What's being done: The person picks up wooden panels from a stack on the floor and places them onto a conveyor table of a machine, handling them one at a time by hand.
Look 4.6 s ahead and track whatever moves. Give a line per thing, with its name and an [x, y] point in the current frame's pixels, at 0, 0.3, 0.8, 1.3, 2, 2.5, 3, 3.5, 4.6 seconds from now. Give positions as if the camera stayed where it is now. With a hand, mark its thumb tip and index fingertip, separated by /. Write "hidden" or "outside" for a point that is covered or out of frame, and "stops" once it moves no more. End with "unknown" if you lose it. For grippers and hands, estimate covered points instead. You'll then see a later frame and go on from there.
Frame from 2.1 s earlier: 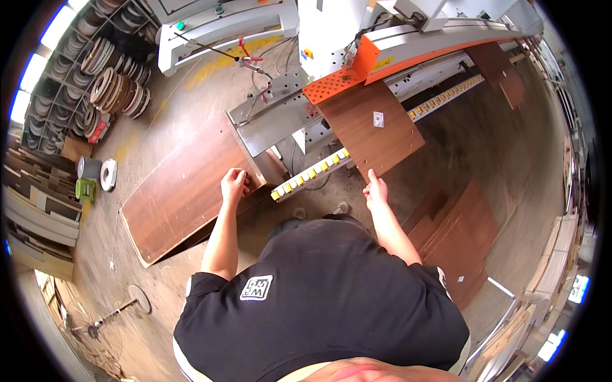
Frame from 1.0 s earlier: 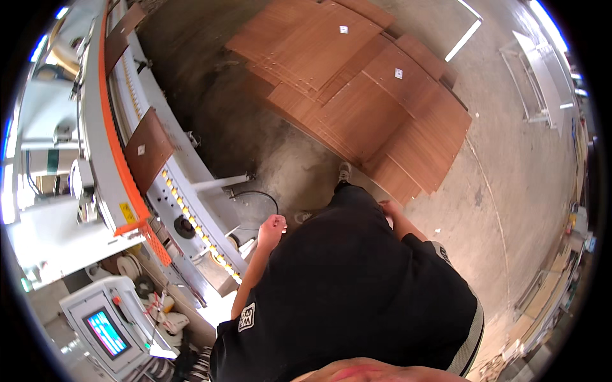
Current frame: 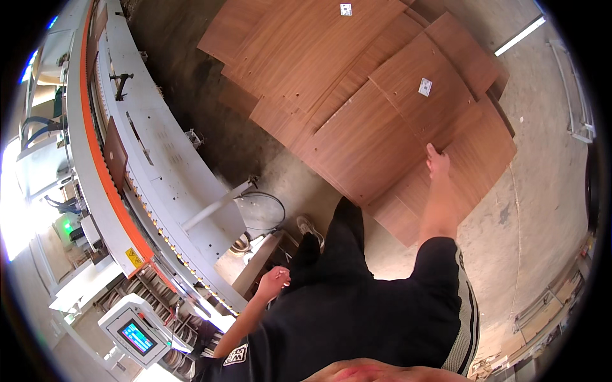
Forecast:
small square brown wooden panel: [423, 89] [409, 144] [250, 233] [196, 273] [194, 279] [184, 251] [165, 227] [103, 162] [103, 162]
long brown wooden panel: [373, 134] [373, 134] [373, 134] [373, 134] [373, 134] [373, 134] [373, 134] [373, 134] [402, 146]
left hand: [287, 274]/[288, 275] [285, 264]/[285, 264] [245, 251]/[254, 243] [215, 292]/[214, 288] [228, 289]/[206, 285] [208, 268]/[187, 262] [186, 247]/[171, 242] [287, 284]/[288, 277] [291, 270]/[292, 267]
right hand: [428, 144]/[431, 148] [401, 190]/[404, 190] [311, 260]/[313, 244] [242, 280]/[245, 266] [233, 273]/[232, 265] [326, 230]/[330, 231] [337, 257]/[339, 254] [363, 234]/[366, 240] [390, 217]/[380, 217]

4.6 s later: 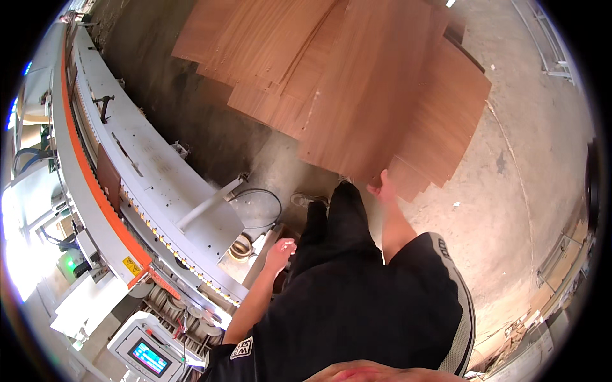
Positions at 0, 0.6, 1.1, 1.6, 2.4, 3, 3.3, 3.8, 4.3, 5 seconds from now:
long brown wooden panel: [373, 86] [302, 182] [264, 258] [236, 308] [232, 329] [213, 313] [207, 301] [99, 193] stops
long brown wooden panel: hidden [397, 25] [397, 25] [397, 25] [397, 25] [397, 25] [397, 25] [397, 25] [397, 25] [370, 85]
left hand: [294, 245]/[295, 242] [281, 250]/[280, 244] [269, 305]/[280, 303] [301, 331]/[303, 323] [317, 337]/[324, 332] [296, 326]/[304, 321] [278, 318]/[285, 312] [318, 285]/[320, 283] [287, 287]/[291, 287] [322, 304]/[325, 303]
right hand: [384, 170]/[374, 174] [363, 176]/[360, 181] [338, 174]/[340, 181] [247, 246]/[255, 242] [230, 280]/[241, 276] [203, 260]/[213, 257] [192, 248]/[202, 247] [319, 216]/[324, 214] [368, 211]/[373, 214] [372, 149]/[370, 155]

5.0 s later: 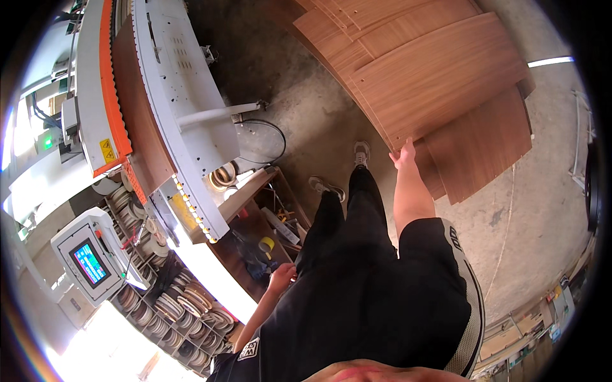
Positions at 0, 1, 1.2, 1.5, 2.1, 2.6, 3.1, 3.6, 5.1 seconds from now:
long brown wooden panel: [435, 81] [394, 135] [357, 158] [315, 175] [223, 216] [205, 254] [198, 253] [195, 246] [126, 45]
left hand: [294, 266]/[296, 266] [310, 193]/[312, 192] [272, 218]/[279, 217] [248, 236]/[260, 243] [260, 286]/[265, 278] [274, 300]/[286, 299] [271, 299]/[279, 295] [276, 296]/[282, 294] [237, 229]/[245, 229]
right hand: [408, 137]/[402, 142] [391, 172]/[381, 175] [413, 160]/[406, 164] [398, 154]/[393, 161] [268, 168]/[278, 170] [218, 210]/[232, 209] [209, 206]/[223, 205] [216, 206]/[229, 206] [377, 174]/[382, 171]

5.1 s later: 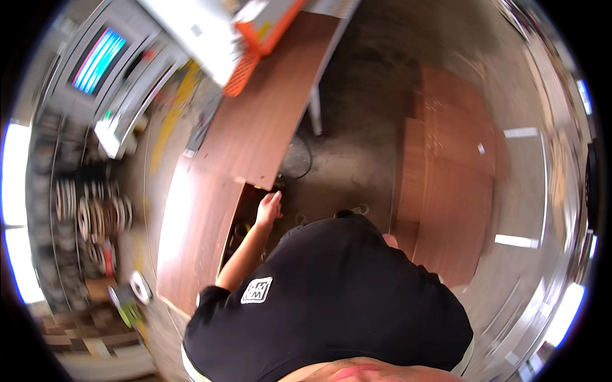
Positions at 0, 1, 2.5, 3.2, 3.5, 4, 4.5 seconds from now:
wide brown panel with white label: [461, 138] [461, 138] [457, 129] [406, 138] [383, 140] [300, 148] [262, 152]
left hand: [279, 194]/[281, 200] [402, 148]/[399, 151] [416, 139]/[409, 137] [356, 147]/[353, 159] [325, 171]/[328, 180] [263, 220]/[269, 218] [266, 228]/[277, 229]
right hand: [378, 237]/[380, 238] [389, 249]/[384, 251] [410, 224]/[404, 227] [413, 188]/[405, 193] [410, 182]/[399, 190] [357, 152]/[352, 157] [313, 170]/[315, 160]

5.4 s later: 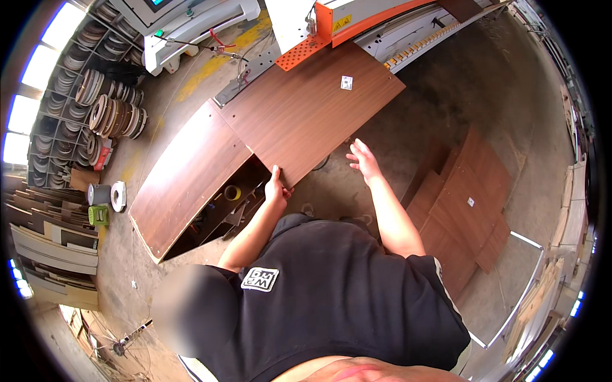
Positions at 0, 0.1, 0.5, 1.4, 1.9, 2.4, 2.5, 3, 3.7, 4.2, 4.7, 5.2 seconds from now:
wide brown panel with white label: [311, 113] [313, 107] [457, 56] stops
narrow brown panel with white label: [471, 202] [471, 202] [471, 202] [471, 202] [471, 204] [477, 202] [479, 204] [477, 213] [421, 192] [310, 152] [264, 125] [287, 105]
left hand: [275, 167]/[282, 181] [280, 162]/[285, 176] [324, 172]/[325, 178] [438, 175]/[435, 175] [452, 173]/[442, 165] [442, 180]/[437, 180] [440, 184]/[435, 183] [426, 207]/[425, 204] [351, 182]/[356, 177] [261, 221]/[245, 189] [256, 200]/[238, 179] [277, 178]/[259, 157]
right hand: [352, 147]/[356, 141] [361, 161]/[361, 157] [396, 253]/[393, 258] [389, 262]/[381, 264] [378, 255]/[370, 257] [396, 252]/[389, 253] [409, 250]/[402, 250] [427, 233]/[419, 228] [418, 223]/[412, 217] [355, 181]/[351, 177] [306, 149]/[311, 146] [326, 125]/[328, 123]

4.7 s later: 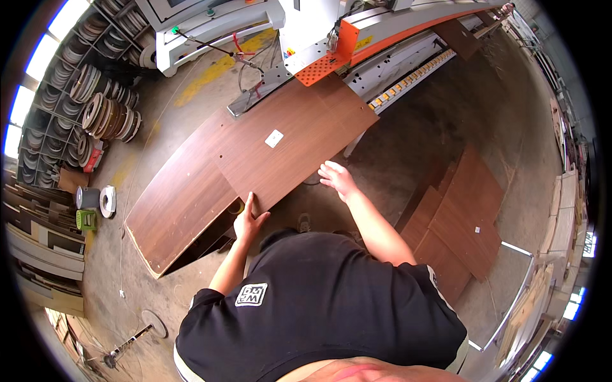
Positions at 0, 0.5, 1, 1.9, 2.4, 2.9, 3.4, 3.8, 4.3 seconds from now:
narrow brown panel with white label: [292, 141] [311, 121] [346, 107] [463, 69] stops
long brown panel with white label: [469, 232] [469, 232] [469, 232] [469, 232] [465, 232] [469, 230] [463, 228] [425, 228] [383, 219]
left hand: [268, 216]/[250, 194] [291, 194]/[273, 172] [319, 180]/[314, 166] [402, 208]/[399, 209] [419, 214]/[415, 215] [430, 219]/[425, 216] [418, 222]/[415, 218] [363, 218]/[360, 219] [299, 215]/[298, 225]
right hand: [323, 166]/[325, 163] [343, 144]/[343, 141] [371, 224]/[368, 222] [363, 289]/[363, 285] [340, 286]/[339, 285] [347, 291]/[345, 289] [395, 280]/[393, 279] [409, 268]/[401, 267] [397, 262]/[388, 261]

